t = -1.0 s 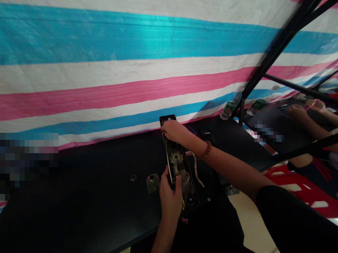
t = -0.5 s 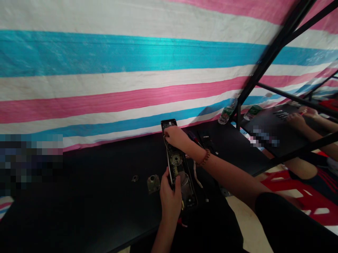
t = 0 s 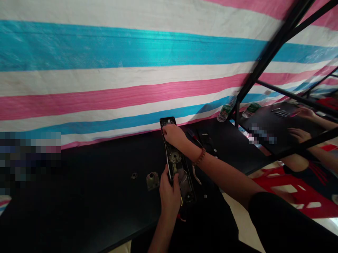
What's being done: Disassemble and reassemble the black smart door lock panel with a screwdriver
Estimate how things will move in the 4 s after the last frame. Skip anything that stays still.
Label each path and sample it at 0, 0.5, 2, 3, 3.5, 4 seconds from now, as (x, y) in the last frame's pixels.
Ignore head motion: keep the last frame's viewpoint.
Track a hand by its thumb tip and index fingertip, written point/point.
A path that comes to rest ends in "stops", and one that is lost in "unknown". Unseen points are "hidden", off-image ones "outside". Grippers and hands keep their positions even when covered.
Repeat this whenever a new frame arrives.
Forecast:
small square metal plate: (153, 181) (153, 181) (153, 181) (154, 178) (155, 177) (157, 175)
white lock cable: (194, 171) (194, 171) (193, 156) (193, 164) stops
left hand: (174, 174)/(169, 166) (171, 174)/(169, 166) (154, 175)/(150, 171) (179, 156)/(179, 153) (156, 175)/(152, 170) (155, 169)/(154, 167)
right hand: (166, 133)/(163, 134) (166, 134)/(164, 135) (196, 163)/(190, 161) (199, 167)/(194, 164) stops

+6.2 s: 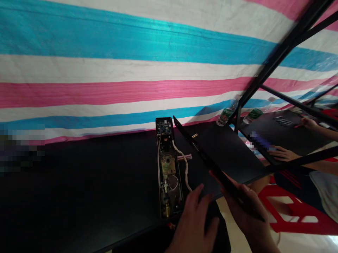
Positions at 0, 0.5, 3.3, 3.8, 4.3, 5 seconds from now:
black smart lock panel body: (168, 167) (168, 167) (168, 167) (168, 167) (162, 175) (164, 171)
black back cover plate: (214, 166) (213, 167) hidden (173, 170) (168, 171) (167, 169)
white lock cable: (186, 167) (189, 170) (164, 169) (170, 180) (174, 182) (174, 182)
left hand: (210, 219)/(210, 195) (213, 220)/(225, 214) (144, 188)/(150, 187) outside unknown
right hand: (243, 184)/(222, 176) (246, 189)/(227, 181) unknown

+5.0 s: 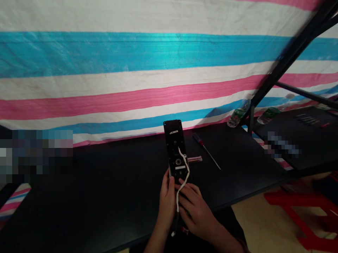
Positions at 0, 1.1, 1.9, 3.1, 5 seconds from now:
red and purple handled screwdriver: (205, 148) (205, 148) (205, 148) (220, 147) hidden
left hand: (171, 175)/(170, 169) (171, 151)/(167, 145) (170, 153)/(168, 146) (147, 171)/(148, 170) (159, 177)/(159, 173)
right hand: (181, 207)/(171, 196) (193, 245)/(185, 240) (177, 145)/(177, 143) (218, 143)/(215, 148) unknown

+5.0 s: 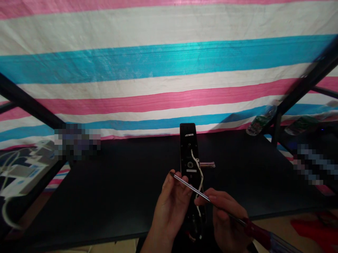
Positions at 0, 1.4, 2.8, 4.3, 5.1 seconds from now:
red and purple handled screwdriver: hidden (202, 108) (201, 106) (203, 109) (229, 147)
left hand: (172, 175)/(172, 171) (189, 182)/(182, 170) stops

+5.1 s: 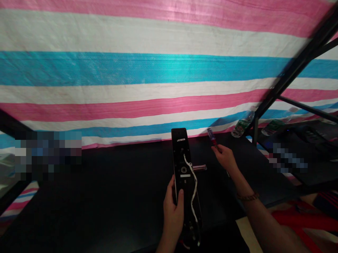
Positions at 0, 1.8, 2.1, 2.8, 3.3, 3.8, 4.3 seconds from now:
red and purple handled screwdriver: (218, 150) (207, 161) stops
left hand: (180, 188)/(174, 177) (177, 150)/(180, 152) stops

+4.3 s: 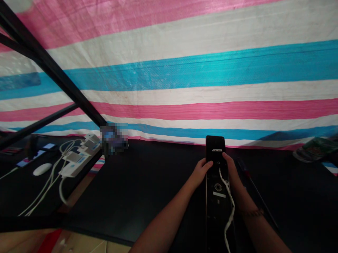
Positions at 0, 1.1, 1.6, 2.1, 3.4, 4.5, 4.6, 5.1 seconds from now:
red and purple handled screwdriver: (253, 183) (253, 183) (253, 183) (253, 183) (253, 183) (253, 183) (254, 185) (258, 190)

